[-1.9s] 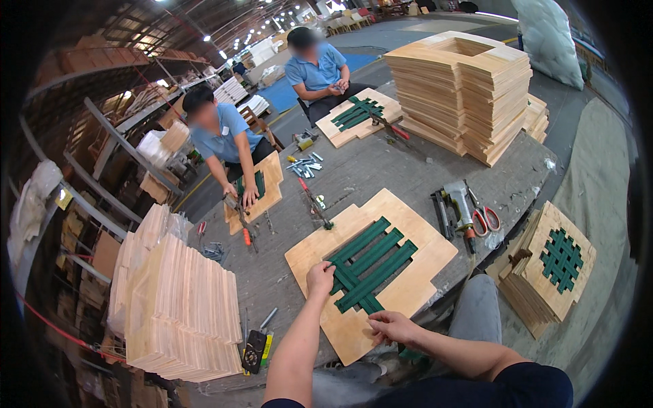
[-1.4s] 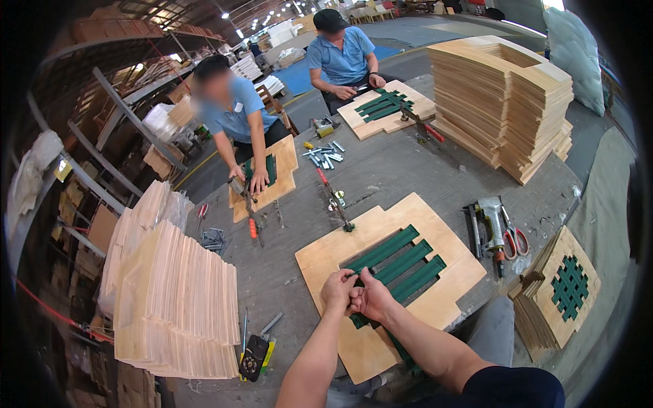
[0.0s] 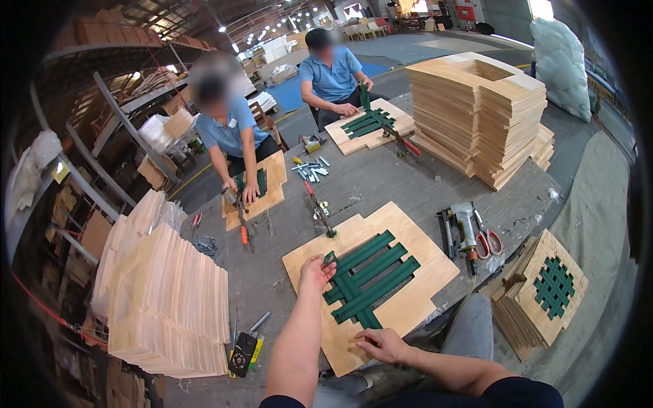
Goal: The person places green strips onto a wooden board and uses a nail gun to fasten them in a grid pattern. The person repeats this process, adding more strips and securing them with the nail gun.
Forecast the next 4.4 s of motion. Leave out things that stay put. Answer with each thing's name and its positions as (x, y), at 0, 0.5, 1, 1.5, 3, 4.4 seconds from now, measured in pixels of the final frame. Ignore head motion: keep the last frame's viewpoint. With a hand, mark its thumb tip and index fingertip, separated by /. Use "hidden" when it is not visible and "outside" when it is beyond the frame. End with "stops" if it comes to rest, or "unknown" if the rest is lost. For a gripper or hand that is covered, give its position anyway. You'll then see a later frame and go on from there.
green webbing strip: (352, 292) (349, 297) (352, 290) (357, 292) (365, 311) (368, 311)
left hand: (320, 253)/(323, 253) (322, 260)/(323, 257) (326, 258)/(325, 259) (326, 258)/(327, 261) (331, 269)/(327, 263) (341, 272)/(329, 260)
right hand: (358, 346)/(357, 337) (356, 345)/(356, 341) (353, 334)/(354, 331) (350, 301)/(351, 303) (335, 262)/(335, 257) (333, 253)/(334, 251)

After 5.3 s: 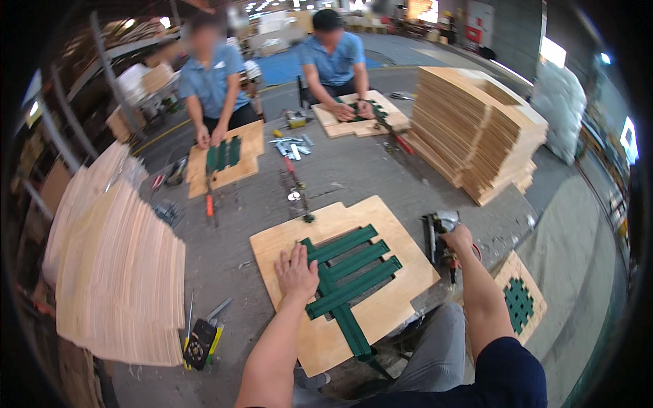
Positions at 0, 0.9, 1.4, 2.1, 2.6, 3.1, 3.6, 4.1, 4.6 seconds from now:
green webbing strip: (340, 308) (345, 308) (346, 308) (348, 310) (346, 309) (341, 307) (341, 307) (341, 307) (335, 321)
pneumatic nail gun: (443, 235) (329, 240) (323, 241) (319, 244) (323, 243) (348, 241) (414, 237) (424, 242) (424, 242)
left hand: (317, 260)/(304, 244) (320, 260)/(307, 243) (321, 261)/(308, 243) (316, 263)/(311, 254) (313, 262)/(309, 253) (311, 262)/(308, 252) (290, 260)/(285, 252) (357, 360)/(361, 360) (379, 367)/(378, 368)
right hand: (445, 236)/(455, 237) (315, 233)/(322, 232) (308, 238)/(314, 234) (304, 244)/(309, 239) (310, 244)/(316, 235) (337, 235)/(342, 232) (409, 220)/(418, 228) (426, 278)/(424, 275) (370, 328)/(365, 330)

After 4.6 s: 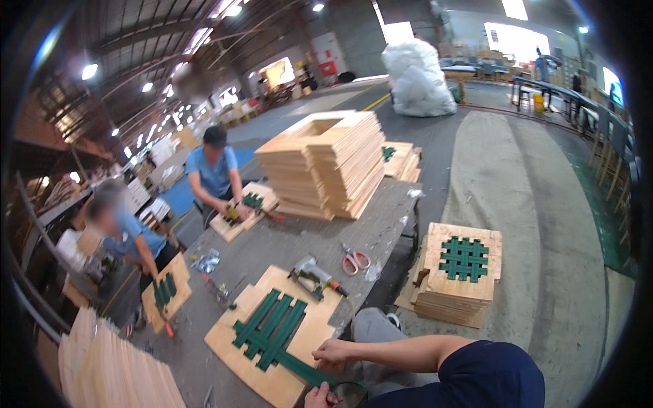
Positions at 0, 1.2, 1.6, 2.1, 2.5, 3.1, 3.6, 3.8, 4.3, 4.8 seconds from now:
green webbing strip: (288, 361) (292, 351) (297, 355) (295, 354) (293, 352) (296, 352) (303, 350) (303, 351) (306, 352) (306, 359)
left hand: (339, 378)/(343, 381) (319, 373)/(301, 352) (317, 372)/(304, 352) (316, 374)/(306, 353) (317, 374)/(308, 354) (319, 376)/(312, 357) (338, 382)/(337, 379) (336, 376)/(336, 372) (342, 369)/(341, 368) (342, 372)/(344, 372)
right hand: (317, 354)/(320, 359) (333, 376)/(340, 383) (336, 378)/(343, 385) (338, 378)/(346, 385) (343, 376)/(351, 383) (350, 380)/(359, 379) (342, 376)/(344, 373) (345, 375)/(341, 373) (347, 378)/(340, 376) (347, 381)/(340, 379)

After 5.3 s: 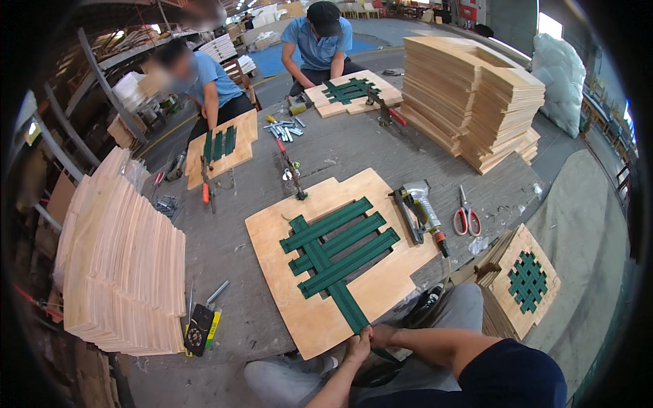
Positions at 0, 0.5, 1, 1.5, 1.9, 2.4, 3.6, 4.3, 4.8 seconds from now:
green webbing strip: (334, 284) (342, 282) (344, 282) (350, 278) (350, 278) (353, 280) (333, 287) (323, 268) (323, 262)
pneumatic nail gun: (417, 210) (417, 210) (427, 209) (382, 304) (375, 307) (366, 313) (394, 303) (367, 311) (356, 311)
left hand: (368, 321)/(370, 332) (371, 322)/(375, 330) (374, 321)/(368, 313) (378, 317)/(372, 309) (379, 319)/(372, 308) (378, 320)/(372, 308) (356, 334)/(357, 336) (319, 271)/(330, 268) (327, 269)/(336, 266)
right hand: (364, 347)/(363, 337) (426, 202)/(431, 200) (419, 203)/(425, 197) (370, 299)/(377, 301) (360, 307)/(372, 309) (356, 317)/(363, 311) (378, 301)/(386, 285) (361, 311)/(367, 303) (356, 313)/(361, 297)

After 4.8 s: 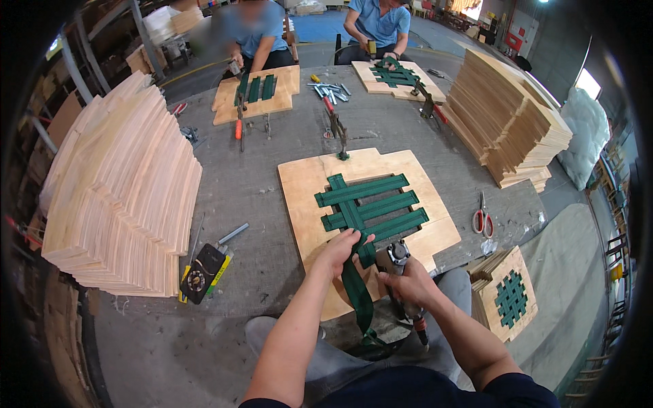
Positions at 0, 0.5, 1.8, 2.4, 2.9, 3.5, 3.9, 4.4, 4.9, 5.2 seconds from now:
green webbing strip: (354, 222) (351, 219) (382, 220) (387, 219) (398, 220) (403, 214) stops
green webbing strip: hidden hidden hidden hidden hidden (362, 339) (366, 341) (367, 340) (350, 345) (380, 271)
pneumatic nail gun: (396, 272) (386, 278) (490, 214) (490, 214) (490, 214) (490, 214) (490, 214) (474, 207) stops
red-handled scissors: (483, 217) (483, 217) (480, 212) (445, 249) (400, 256) (452, 219) (487, 220) (495, 234) stops
left hand: (358, 230)/(364, 230) (355, 229)/(362, 230) (361, 253)/(358, 256) (341, 226)/(345, 240) (350, 235)/(353, 248) (350, 288)/(354, 298) (334, 308)/(352, 315) (320, 298)/(344, 306) (325, 309)/(330, 311) (380, 273)/(367, 242)
right hand: (382, 278)/(386, 265) (372, 280)/(375, 272) (473, 221)/(480, 213) (431, 260)/(432, 239) (397, 267)/(392, 253) (436, 232)/(443, 221) (474, 225)/(479, 227) (459, 212)/(468, 211) (446, 234)/(448, 228) (389, 312)/(389, 274)

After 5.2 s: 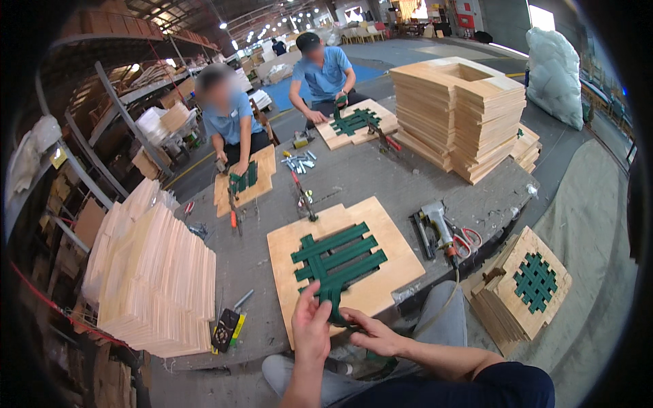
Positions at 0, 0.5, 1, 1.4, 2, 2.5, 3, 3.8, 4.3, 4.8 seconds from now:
green webbing strip: (333, 304) (354, 302) (382, 297) (377, 277) (377, 308) (356, 263) (358, 252) (364, 289) (364, 261) (363, 260)
left hand: (328, 305)/(316, 285) (334, 273)/(321, 256) (365, 265)/(359, 260) (368, 267)/(359, 262) (359, 258)/(358, 260) (344, 240)/(340, 233) (350, 240)/(347, 238) (340, 229)/(340, 231) (338, 219)/(343, 221) (343, 226)/(344, 223)
right hand: (350, 335)/(347, 305) (374, 338)/(372, 341) (393, 321)/(401, 311) (368, 268)/(359, 274) (374, 252)/(352, 262) (363, 283)/(359, 290) (355, 258)/(349, 258) (354, 230)/(337, 236) (348, 292)/(347, 291) (352, 285)/(351, 286)

